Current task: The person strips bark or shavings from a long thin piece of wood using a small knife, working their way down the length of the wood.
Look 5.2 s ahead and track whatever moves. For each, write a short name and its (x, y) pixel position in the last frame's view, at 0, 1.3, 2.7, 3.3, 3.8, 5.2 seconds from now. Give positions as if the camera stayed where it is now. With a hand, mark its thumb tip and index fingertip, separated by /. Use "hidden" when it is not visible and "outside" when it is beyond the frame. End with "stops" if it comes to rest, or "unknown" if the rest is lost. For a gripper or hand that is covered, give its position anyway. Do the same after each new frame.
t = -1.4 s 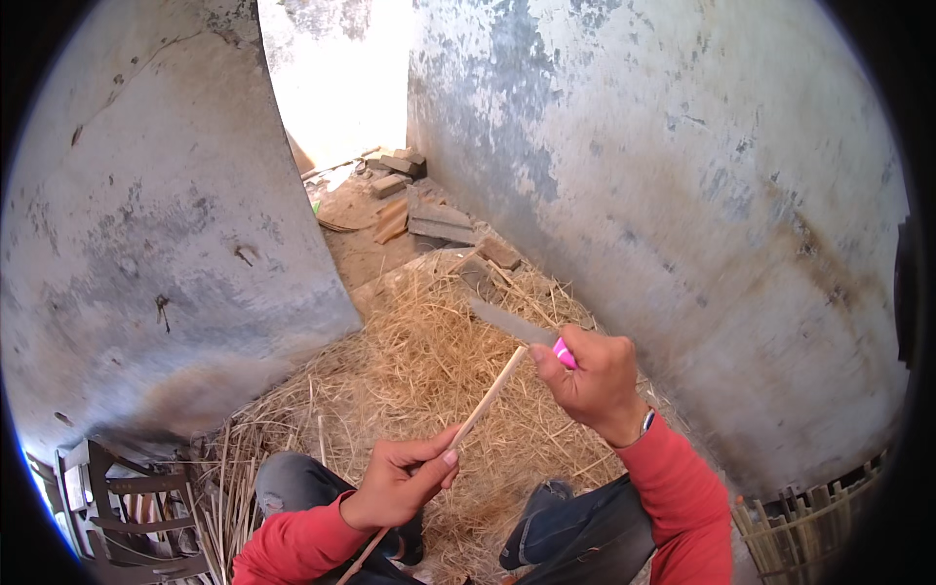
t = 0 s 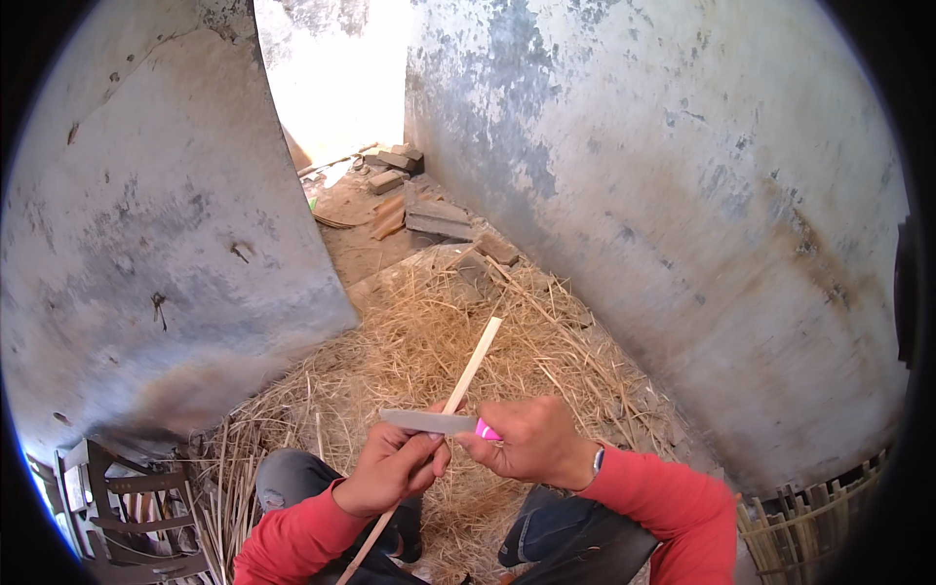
long thin bamboo strip: (421, 459) (427, 472) (420, 458) (419, 459) (471, 448) (458, 418)
small knife with pink handle: (458, 426) (549, 353) (502, 355) (483, 365) (609, 281) (508, 343)
left hand: (432, 432)/(458, 410) (453, 446)/(471, 411) (439, 432)/(463, 404) (439, 427)/(463, 402) (466, 471)/(490, 452) (442, 435)/(474, 430)
right hand: (463, 428)/(503, 426) (503, 365)/(521, 365) (501, 370)/(511, 389) (480, 381)/(486, 394) (587, 287)/(588, 314) (517, 344)/(511, 361)

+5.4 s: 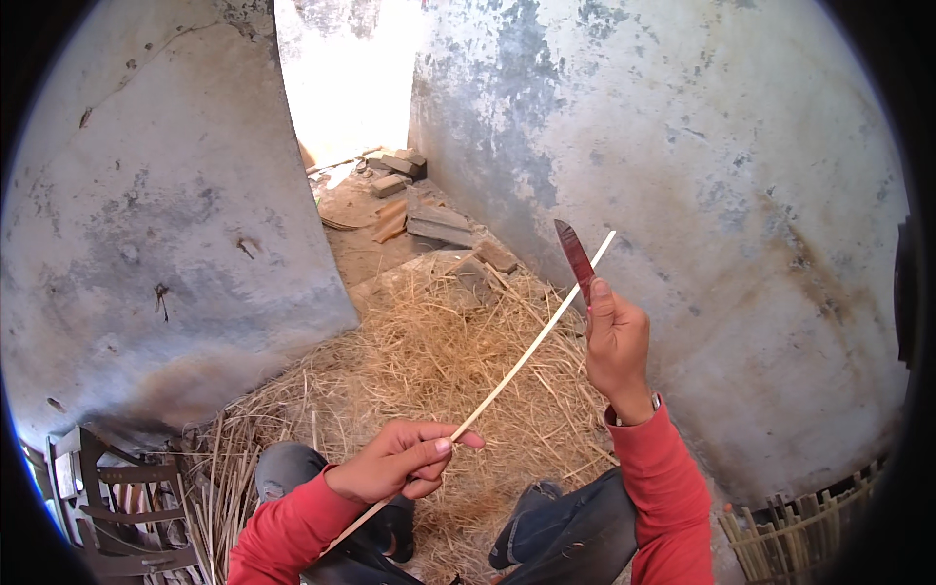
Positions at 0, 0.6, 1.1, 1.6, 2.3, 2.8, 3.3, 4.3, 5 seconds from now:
long thin bamboo strip: (474, 418) (465, 414) (461, 410) (456, 415) (455, 401) (422, 415) (467, 384) (469, 377) (459, 369)
small knife with pink handle: (588, 281) (531, 325) (502, 351) (449, 405) (470, 364) (426, 359) (493, 304) (507, 326) (485, 319)
left hand: (448, 443)/(480, 441) (444, 436)/(470, 429) (442, 433)/(468, 424) (439, 430)/(466, 416) (452, 424)/(462, 406) (555, 490)/(584, 468) (477, 424)/(471, 383) (430, 408)/(425, 445) (420, 398)/(419, 436)
right hand: (593, 287)/(578, 310) (537, 328)/(533, 346) (511, 352)/(509, 368) (458, 405)/(467, 421) (456, 377)/(468, 397) (424, 368)/(437, 381) (477, 322)/(488, 343) (492, 326)/(524, 340) (486, 328)/(511, 319)

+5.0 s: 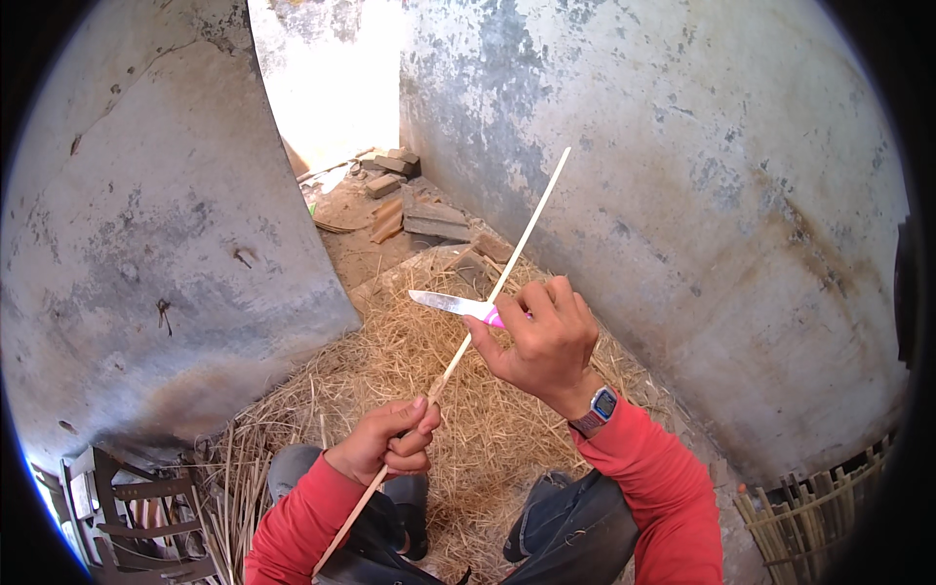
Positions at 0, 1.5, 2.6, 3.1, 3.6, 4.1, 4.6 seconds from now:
long thin bamboo strip: (455, 363) (463, 359) (463, 343) (454, 344) (454, 348) (439, 348) (456, 359)
small knife with pink handle: (477, 310) (502, 295) (443, 363) (445, 359) (485, 332) (468, 380) (519, 309)
left hand: (418, 393)/(419, 431) (436, 399)/(434, 439) (436, 399)/(435, 435) (433, 395)/(433, 431) (428, 391)/(438, 428) (423, 379)/(440, 402) (423, 392)/(429, 429)
right hand: (479, 319)/(504, 309) (510, 297)/(523, 320) (455, 361)/(475, 376) (455, 360)/(475, 374) (471, 352)/(463, 371) (457, 397)/(475, 406) (528, 309)/(532, 331)

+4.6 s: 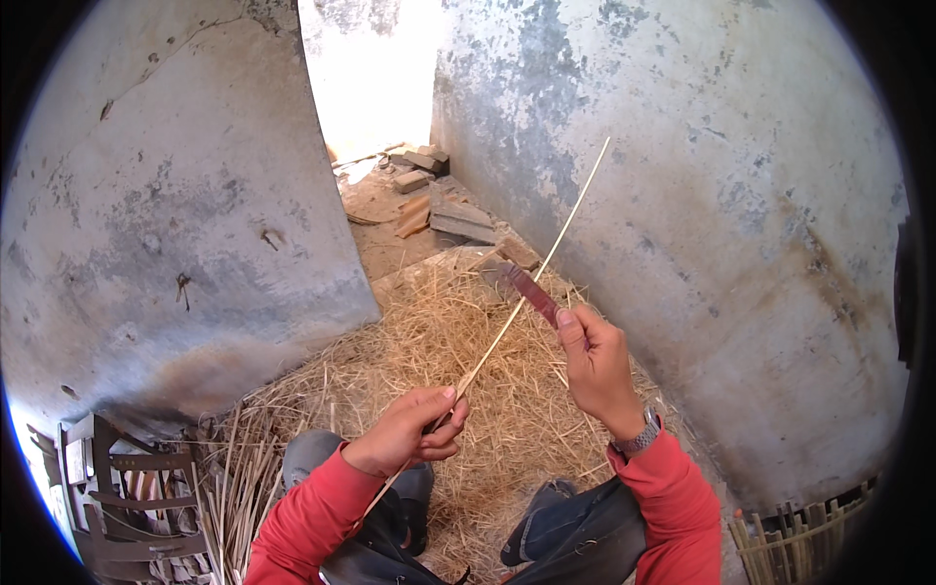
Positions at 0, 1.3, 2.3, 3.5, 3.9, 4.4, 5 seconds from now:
long thin bamboo strip: (487, 357) (536, 393) (505, 370) (510, 366) (503, 367) (494, 367) (490, 363)
small knife with pink handle: (553, 313) (657, 251) (569, 293) (578, 264) (547, 282) (534, 299) (495, 347)
left hand: (452, 388)/(454, 424) (492, 426)/(478, 460) (466, 404)/(458, 443) (475, 402)/(464, 437) unknown
right hand: (562, 314)/(562, 336) (659, 257)/(646, 286) (581, 292)/(577, 308) (577, 279)/(580, 307) (557, 291)/(563, 315) (546, 301)/(553, 327) (513, 341)/(519, 359)

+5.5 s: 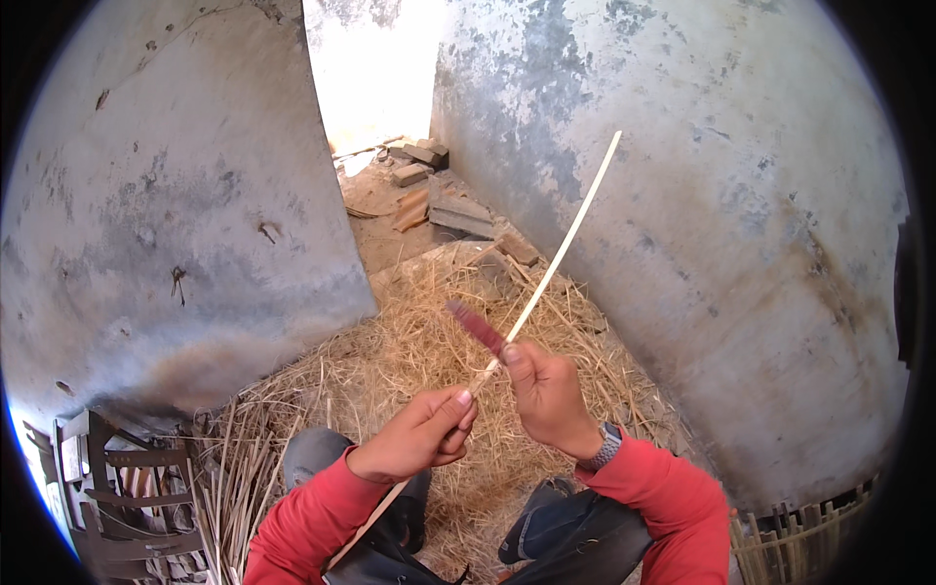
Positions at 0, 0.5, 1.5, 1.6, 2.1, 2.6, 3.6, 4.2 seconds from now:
long thin bamboo strip: (502, 351) (497, 355) (505, 351) (502, 355) (447, 343) (505, 358) (552, 349) (554, 343)
small knife with pink handle: (499, 347) (488, 358) (517, 349) (515, 350) (573, 321) (530, 349) (613, 288) (599, 285)
left hand: (468, 389)/(462, 426) (465, 385)/(460, 425) (478, 393)/(479, 420) (480, 393)/(481, 419) (433, 361)/(438, 394) (471, 388)/(465, 430) (474, 433)/(501, 427) (478, 418)/(509, 410)
right hand: (504, 353)/(510, 376) (497, 360)/(500, 386) (491, 369)/(504, 387) (491, 369)/(503, 385) (529, 357)/(542, 366) (500, 382)/(502, 374) (617, 295)/(607, 319) (596, 296)/(594, 323)

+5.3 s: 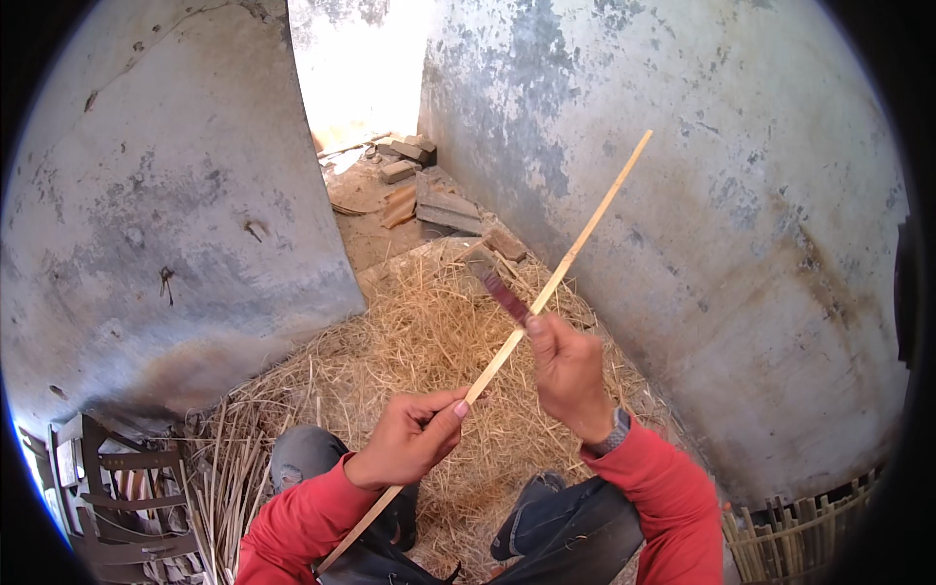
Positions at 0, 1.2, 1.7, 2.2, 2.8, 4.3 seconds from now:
long thin bamboo strip: (515, 338) (510, 325) (519, 328) (498, 323) (518, 324) (575, 324)
small knife with pink handle: (524, 314) (485, 348) (572, 268) (471, 350) (511, 325) (653, 250)
left hand: (463, 409)/(486, 392) (449, 393)/(482, 373) (447, 394)/(487, 380) (438, 385)/(474, 367) (453, 391)/(488, 376) (455, 437)/(486, 413)
right hand: (543, 312)/(544, 332) (499, 350)/(511, 369) (575, 279)/(566, 303) (486, 352)/(497, 373) (515, 332)/(516, 362) (654, 263)/(630, 276)

